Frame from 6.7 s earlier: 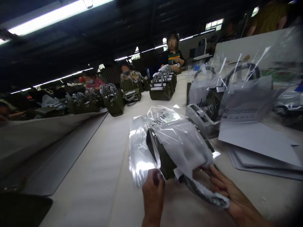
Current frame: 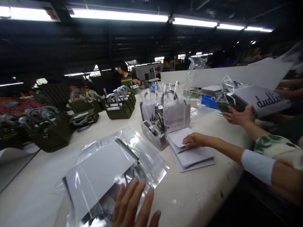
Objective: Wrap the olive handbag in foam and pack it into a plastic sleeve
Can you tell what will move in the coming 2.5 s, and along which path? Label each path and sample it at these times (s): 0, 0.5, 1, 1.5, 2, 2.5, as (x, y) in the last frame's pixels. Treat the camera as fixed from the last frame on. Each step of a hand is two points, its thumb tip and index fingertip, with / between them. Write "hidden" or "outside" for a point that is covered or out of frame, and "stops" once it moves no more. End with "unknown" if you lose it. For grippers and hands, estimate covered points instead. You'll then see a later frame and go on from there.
olive handbag wrapped in foam: (108, 184) (108, 184) (108, 184) (107, 174) (108, 172) (110, 170)
clear plastic sleeve: (104, 188) (104, 188) (104, 188) (106, 181) (107, 183) (108, 183)
white and brown cardboard sheet: (98, 175) (98, 175) (98, 175) (101, 169) (105, 166) (110, 164)
white and brown cardboard sheet: (182, 136) (208, 194) (187, 220) outside (147, 203) outside
left hand: (157, 204)/(159, 192) (167, 194)/(164, 187) (149, 222)/(155, 226) (123, 202)/(121, 200) (123, 197)/(119, 192) (124, 195)/(119, 190)
right hand: (185, 143)/(185, 142) (217, 164)/(208, 162) (211, 206)/(201, 204) (178, 215)/(177, 214) (165, 180)/(160, 178) (163, 198)/(160, 211)

